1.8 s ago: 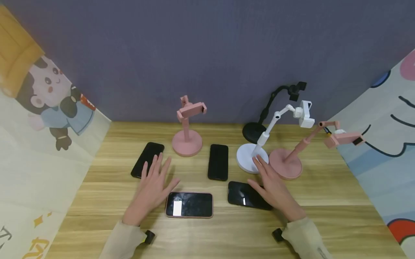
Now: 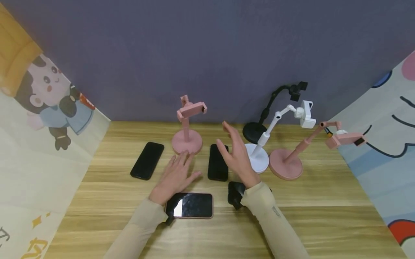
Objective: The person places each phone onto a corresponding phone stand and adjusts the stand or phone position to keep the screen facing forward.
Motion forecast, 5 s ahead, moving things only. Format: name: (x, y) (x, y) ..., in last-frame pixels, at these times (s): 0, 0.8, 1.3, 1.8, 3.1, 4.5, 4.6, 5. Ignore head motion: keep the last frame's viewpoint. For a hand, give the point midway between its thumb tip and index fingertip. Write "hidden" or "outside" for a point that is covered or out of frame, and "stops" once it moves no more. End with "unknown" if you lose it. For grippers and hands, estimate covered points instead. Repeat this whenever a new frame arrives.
pink phone stand: (186, 129) (186, 129) (186, 129) (187, 129) (186, 136) (184, 141) stops
left hand: (198, 163) (197, 158) (197, 157) (196, 158) (190, 164) (183, 167) stops
right hand: (222, 131) (208, 111) (200, 104) (193, 107) (190, 120) (183, 133) stops

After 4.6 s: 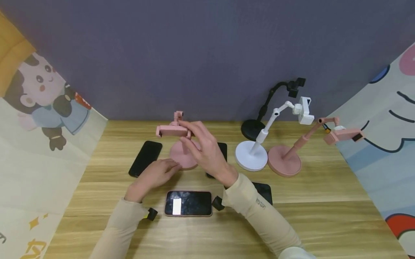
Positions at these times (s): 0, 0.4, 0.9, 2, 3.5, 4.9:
left hand: (181, 166) (180, 168) (181, 171) (182, 180) (169, 186) (170, 181)
right hand: (180, 131) (181, 131) (182, 130) (191, 144) (175, 204) (176, 196)

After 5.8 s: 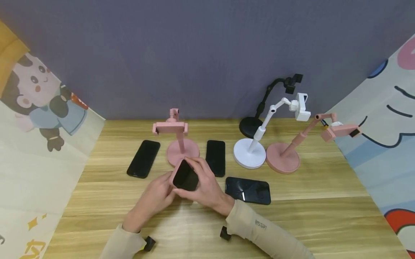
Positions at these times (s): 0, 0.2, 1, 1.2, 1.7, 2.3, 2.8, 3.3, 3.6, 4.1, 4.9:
phone in pink case: (187, 180) (188, 178) (189, 171) (190, 170) (189, 170) (188, 170) (190, 169) (192, 167) (195, 164) stops
left hand: (179, 181) (181, 180) (187, 179) (188, 177) (189, 180) (186, 182) (186, 182) (191, 180) (187, 176) (173, 160) (154, 127)
right hand: (180, 175) (183, 172) (191, 162) (191, 162) (191, 161) (190, 162) (189, 161) (191, 159) (193, 158) stops

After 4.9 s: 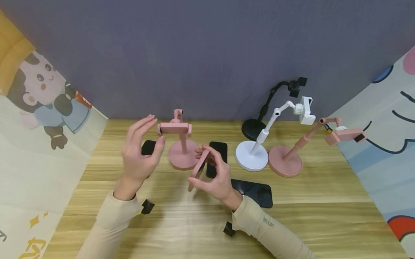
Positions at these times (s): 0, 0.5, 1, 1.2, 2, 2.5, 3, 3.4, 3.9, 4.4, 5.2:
pink phone stand: (183, 140) (183, 140) (182, 139) (183, 140) (180, 139) (184, 144) (182, 154) (183, 151) (177, 163) (177, 159) (176, 156)
phone in pink case: (198, 168) (196, 167) (193, 161) (191, 157) (183, 146) (181, 138) (178, 137) (177, 136) (177, 134) (179, 128) (180, 123)
right hand: (197, 162) (195, 162) (191, 157) (189, 152) (179, 141) (176, 134) (174, 130) (171, 126) (173, 123) (175, 115) (176, 109)

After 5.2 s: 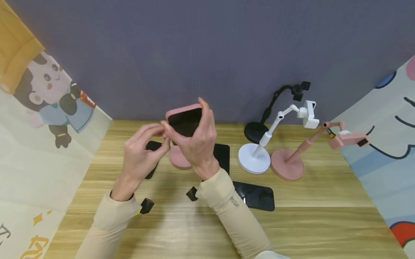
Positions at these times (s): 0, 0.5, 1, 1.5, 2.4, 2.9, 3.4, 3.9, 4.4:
pink phone stand: (180, 157) (179, 156) (179, 156) (179, 156) (185, 145) stops
phone in pink case: (185, 124) (184, 124) (185, 124) (184, 124) (182, 128) (181, 128) (178, 124) (174, 119) (172, 120)
left hand: (166, 133) (166, 134) (170, 134) (169, 133) (169, 135) (168, 134) (165, 129) (161, 124) (159, 123)
right hand: (182, 110) (181, 110) (182, 110) (181, 112) (196, 125) (195, 126) (192, 124) (189, 122) (187, 124)

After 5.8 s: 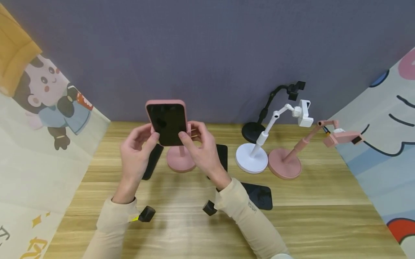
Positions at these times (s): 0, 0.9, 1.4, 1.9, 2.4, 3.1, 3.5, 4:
left hand: (156, 130) (162, 140) (167, 145) (164, 145) (164, 145) (177, 151) (194, 160) (211, 173)
right hand: (183, 129) (187, 135) (187, 139) (189, 141) (192, 144) (201, 146) (205, 151) (215, 155)

